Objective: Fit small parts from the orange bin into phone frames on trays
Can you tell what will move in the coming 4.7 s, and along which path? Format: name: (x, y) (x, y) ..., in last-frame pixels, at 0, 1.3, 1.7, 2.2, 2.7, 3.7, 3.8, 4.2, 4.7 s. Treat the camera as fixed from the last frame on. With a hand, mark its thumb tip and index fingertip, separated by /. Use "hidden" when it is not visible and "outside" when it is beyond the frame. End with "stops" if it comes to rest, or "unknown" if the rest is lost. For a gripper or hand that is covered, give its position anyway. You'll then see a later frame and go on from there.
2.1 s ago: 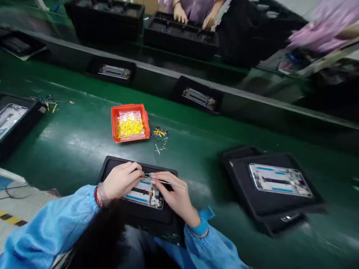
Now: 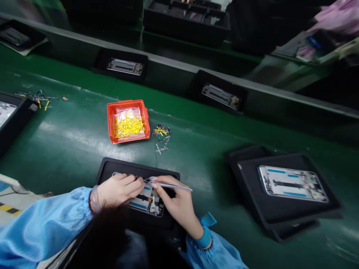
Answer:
silver tweezers: (170, 185) (171, 186) (170, 186) (177, 192) (170, 197) (164, 191) (164, 191) (163, 189) (198, 194)
right hand: (155, 183)/(152, 183) (158, 185)/(156, 184) (156, 184)/(154, 184) (162, 189)/(161, 190) (159, 189)/(154, 193) (157, 188)/(149, 187) (156, 188)/(149, 188) (155, 187)/(148, 188) (182, 188)/(179, 181)

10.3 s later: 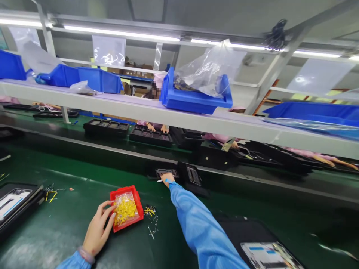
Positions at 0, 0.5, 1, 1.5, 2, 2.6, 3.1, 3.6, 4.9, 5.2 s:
silver tweezers: (160, 181) (168, 234) (161, 232) (155, 231) (151, 225) (135, 220) (144, 207) (140, 210) (140, 211) (144, 206)
black tray with phone frame: (163, 172) (160, 206) (156, 250) outside stops
left hand: (112, 216)/(117, 211) (112, 223)/(114, 212) (110, 219)/(112, 211) (108, 219)/(110, 210) (142, 214)/(140, 224) (128, 207)/(131, 211) (123, 207)/(128, 207) (126, 210)/(130, 211) (121, 215)/(128, 209) (119, 211)/(125, 207)
right hand: (157, 179)/(157, 174) (171, 230)/(166, 221) unknown

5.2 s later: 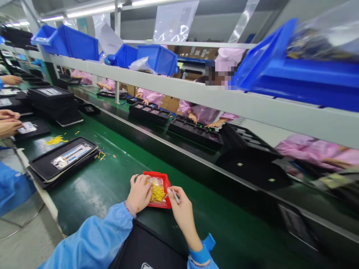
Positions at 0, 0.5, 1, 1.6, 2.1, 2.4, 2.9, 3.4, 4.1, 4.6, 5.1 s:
silver tweezers: (176, 197) (176, 212) outside outside outside outside outside outside outside outside outside
left hand: (149, 189)/(154, 188) (169, 203)/(166, 205) outside outside outside outside outside outside outside outside outside
right hand: (169, 190)/(168, 192) (170, 204)/(164, 216) (214, 257)/outside outside outside outside outside outside outside outside outside

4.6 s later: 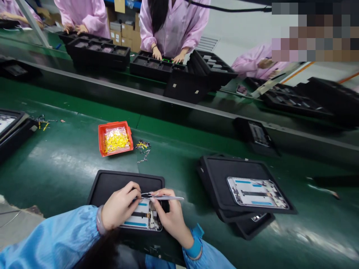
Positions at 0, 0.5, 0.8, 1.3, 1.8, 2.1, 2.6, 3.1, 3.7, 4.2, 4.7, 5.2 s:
silver tweezers: (165, 198) (162, 198) (162, 199) (161, 198) (160, 198) (164, 196) (162, 198) (167, 197) (165, 200) (164, 198) (159, 197) (155, 199)
left hand: (136, 197)/(139, 202) (137, 195)/(138, 201) (135, 197)/(137, 202) (135, 203)/(138, 202) (135, 202)/(139, 201) (135, 203)/(138, 200) (135, 203)/(138, 200) (136, 205)/(139, 200) stops
right hand: (154, 198)/(156, 198) (150, 198)/(151, 197) (149, 199)/(147, 199) (149, 198)/(147, 199) (149, 199)/(147, 199) (151, 198)/(151, 198) (151, 198)/(150, 199) (156, 197)/(157, 197) (152, 201)/(153, 201) (153, 198)/(153, 198) (150, 198)/(146, 199) (151, 201)/(147, 201)

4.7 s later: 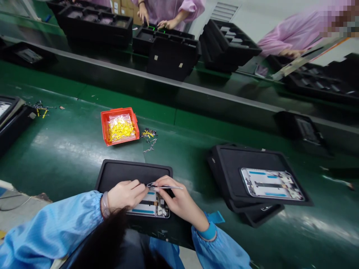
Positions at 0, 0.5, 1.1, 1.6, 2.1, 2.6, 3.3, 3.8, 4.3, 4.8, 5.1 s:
silver tweezers: (167, 187) (163, 189) (171, 188) (172, 189) (172, 189) (174, 193) (180, 191) (178, 195) (180, 199) (177, 199) (176, 197)
right hand: (158, 188)/(154, 189) (159, 190)/(155, 191) (161, 189)/(160, 189) (161, 189)/(160, 188) (160, 189)/(159, 188) (161, 192)/(158, 193) (165, 193)/(163, 192) (164, 194)/(161, 194) (162, 196)/(162, 195) (160, 196)/(161, 195) (160, 193)/(161, 193)

